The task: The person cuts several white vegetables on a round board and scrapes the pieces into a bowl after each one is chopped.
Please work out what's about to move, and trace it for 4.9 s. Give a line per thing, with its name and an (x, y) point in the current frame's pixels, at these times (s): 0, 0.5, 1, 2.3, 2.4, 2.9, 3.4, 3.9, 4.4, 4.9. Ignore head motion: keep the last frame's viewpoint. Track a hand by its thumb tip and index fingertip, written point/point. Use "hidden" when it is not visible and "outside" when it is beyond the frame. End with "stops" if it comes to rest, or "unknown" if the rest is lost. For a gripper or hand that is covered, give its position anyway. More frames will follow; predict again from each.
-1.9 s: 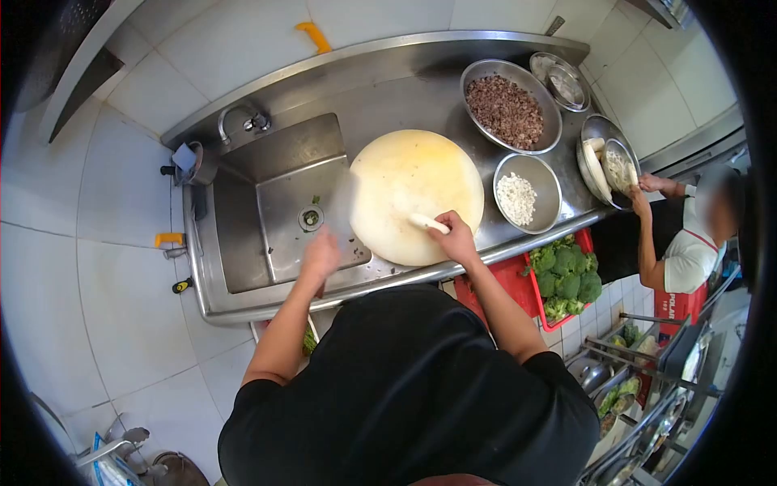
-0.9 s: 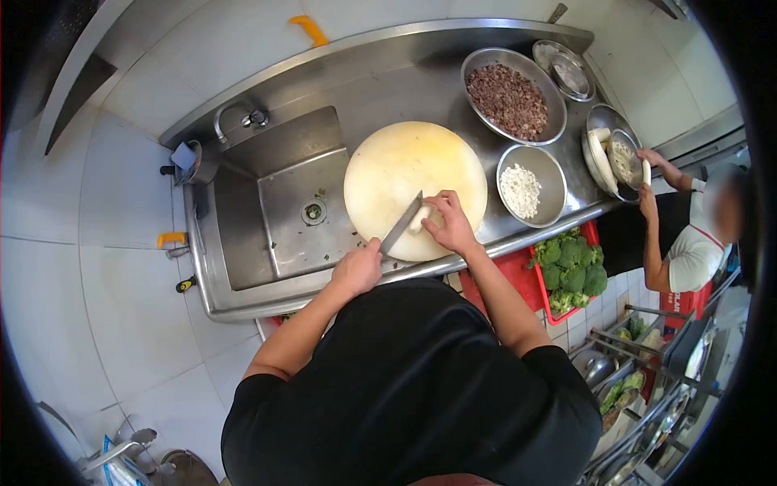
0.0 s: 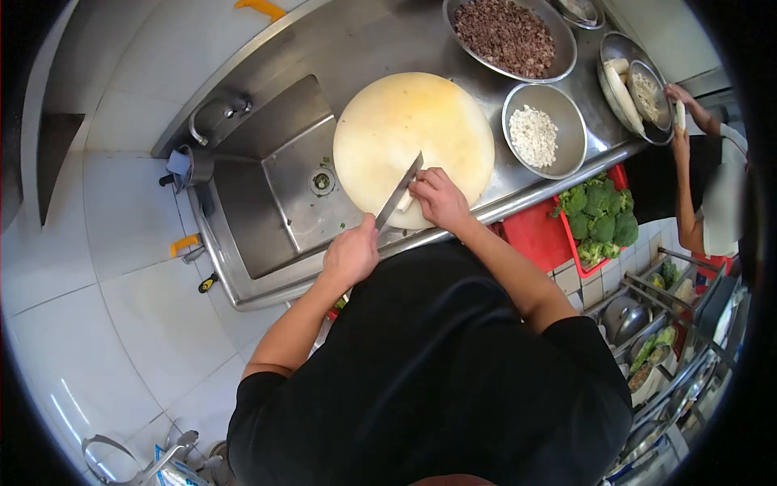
steel cleaver: (399, 191) (407, 180) (399, 195) (408, 180) (406, 182) (374, 176) (394, 189) (406, 190) stops
left hand: (374, 232)/(368, 226) (386, 219)/(379, 212) (375, 237)/(367, 230) (387, 218)/(378, 211) (383, 223)/(375, 216) (356, 215)/(347, 213) (370, 228)/(363, 225) (386, 228)/(379, 222) (385, 233)/(378, 229) (383, 236)/(374, 233)
right hand: (417, 195)/(413, 188) (419, 194)/(414, 188) (422, 191)/(417, 186) (424, 188)/(420, 186) (424, 189)/(420, 187) (420, 193)/(414, 175) (430, 203)/(427, 192) (431, 201)/(424, 192) (429, 192)/(422, 189) (430, 191)/(423, 188)

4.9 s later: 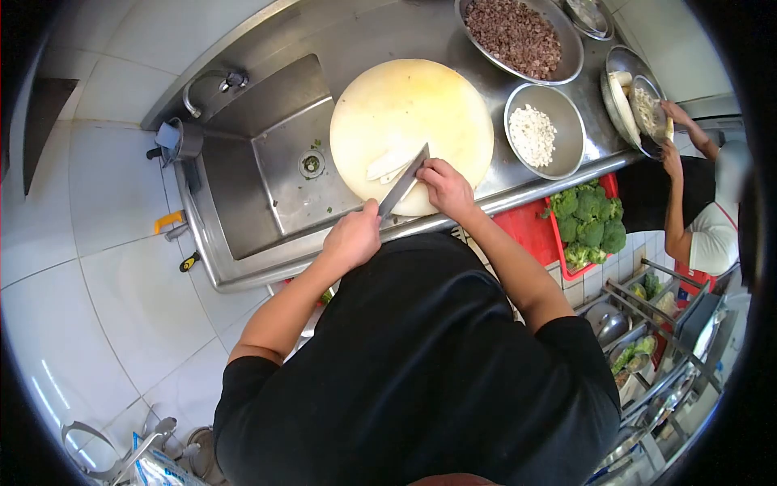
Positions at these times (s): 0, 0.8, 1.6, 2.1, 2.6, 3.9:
steel cleaver: (404, 181) (403, 182) (364, 152) (373, 176) (397, 192) (424, 182)
left hand: (377, 221)/(367, 217) (376, 220)/(368, 215) (344, 197)/(337, 194) (348, 212)/(345, 206) (368, 229)/(365, 218) (397, 216)/(388, 212)
right hand: (426, 179)/(420, 176) (441, 191)/(435, 185) (412, 182)/(408, 171) (433, 195)/(425, 187) stops

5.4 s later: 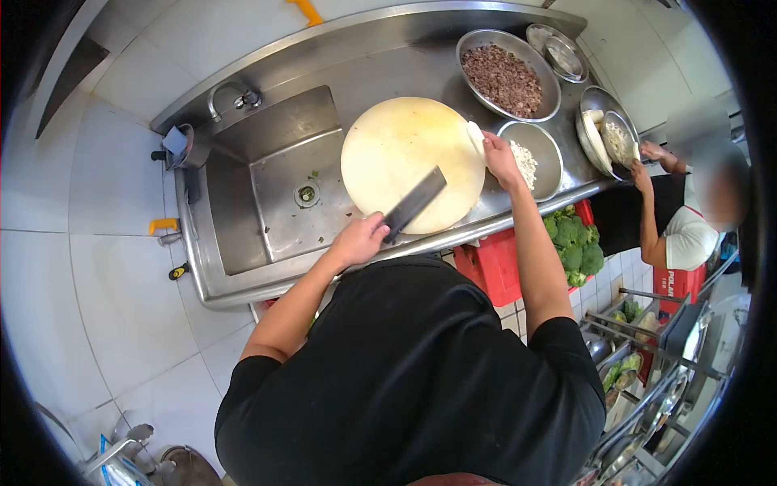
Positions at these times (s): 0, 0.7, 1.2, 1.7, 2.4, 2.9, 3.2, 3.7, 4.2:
steel cleaver: (415, 200) (392, 191) (404, 200) (406, 200) (405, 199) (402, 195) (399, 195) (399, 194) (403, 201)
peeled white vegetable: (391, 194) (412, 206) (414, 208) (420, 208) (422, 206) (410, 212) stops
white vegetable slice: (476, 139) (516, 164) stops
left hand: (387, 228)/(378, 227) (372, 217)/(365, 213) (382, 233)/(375, 230) (383, 235)/(377, 230) (386, 232)/(378, 226) (375, 225)/(369, 219) (371, 223)/(366, 216) (372, 223)/(366, 217) (377, 234)/(372, 226)
right hand: (484, 137)/(475, 134) (425, 216)/(413, 195) (427, 206)/(418, 190) (417, 219)/(426, 191) (410, 219)/(424, 184) (424, 212)/(413, 199) (422, 216)/(408, 207) (422, 218)/(407, 200) (401, 225)/(418, 195)

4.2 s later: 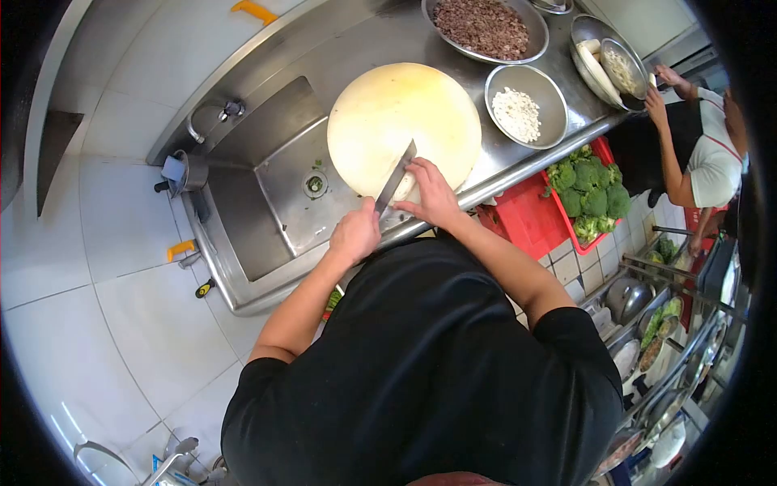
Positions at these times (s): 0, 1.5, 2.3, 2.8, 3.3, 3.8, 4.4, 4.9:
steel cleaver: (396, 176) (416, 162) (414, 167) (404, 163) (404, 190) (341, 203) (359, 157) (382, 158)
peeled white vegetable: (404, 186) (408, 180) (403, 176) (392, 172) (391, 168) (398, 184) (402, 165) (400, 164)
left hand: (376, 216)/(369, 208) (396, 202)/(389, 198) (393, 204)/(384, 198) (377, 207)/(371, 198) (376, 227)/(371, 210) (299, 236)/(293, 226) (341, 197)/(335, 185) (360, 198)/(358, 191)
right hand: (400, 201)/(410, 167) (423, 180)/(419, 177) (425, 180)/(421, 177) (446, 159)/(451, 155) (405, 173)/(391, 162) (416, 201)/(380, 168) (393, 183)/(415, 152) (397, 177)/(405, 149)

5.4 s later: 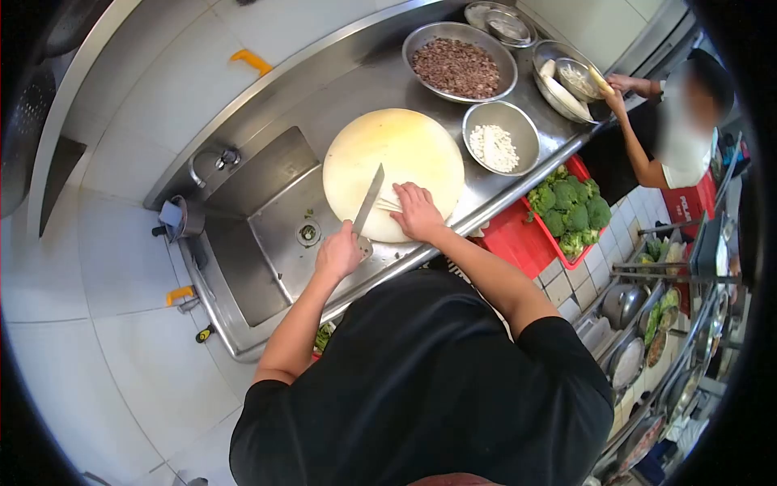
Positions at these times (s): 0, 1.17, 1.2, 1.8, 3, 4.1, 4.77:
steel cleaver: (369, 199) (369, 202) (366, 200) (373, 203) (380, 199) (390, 195) (392, 204)
left hand: (354, 237)/(348, 231) (354, 239)/(349, 233) (353, 239)/(347, 233) (363, 245)/(356, 240) (366, 238)/(360, 233) (375, 232)/(368, 228) (378, 241)/(370, 236)
right hand: (393, 214)/(397, 185) (390, 221)/(388, 193) (390, 222)/(389, 194) (391, 221)/(390, 194) (392, 215)/(390, 206) (398, 216)/(397, 209) (404, 215)/(403, 208)

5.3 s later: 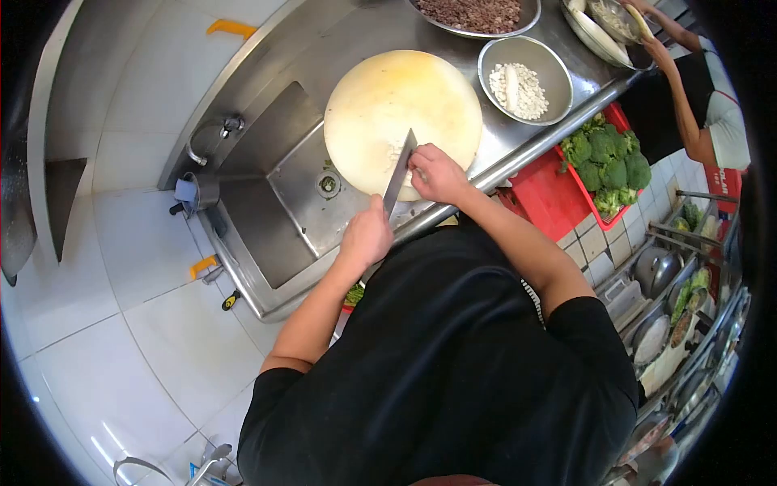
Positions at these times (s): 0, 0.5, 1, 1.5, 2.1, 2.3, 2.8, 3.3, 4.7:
steel cleaver: (399, 170) (407, 149) (409, 129) (420, 131) (416, 118) (411, 125) (403, 145) (398, 155) (404, 161)
left hand: (387, 210)/(379, 205) (396, 194)/(389, 185) (391, 164)/(389, 145) (407, 168)/(405, 151) (404, 162)/(394, 151) (398, 168)/(389, 159) (386, 185)/(379, 176) (383, 197)/(376, 191) (385, 208)/(378, 203)
right hand: (417, 173)/(415, 167) (423, 176)/(420, 163) (552, 222)/(556, 221) (535, 239)/(538, 234) (412, 186)/(420, 146) (409, 182)/(419, 149) (413, 174)/(427, 143) (408, 179)/(421, 137) (419, 170)/(420, 162)

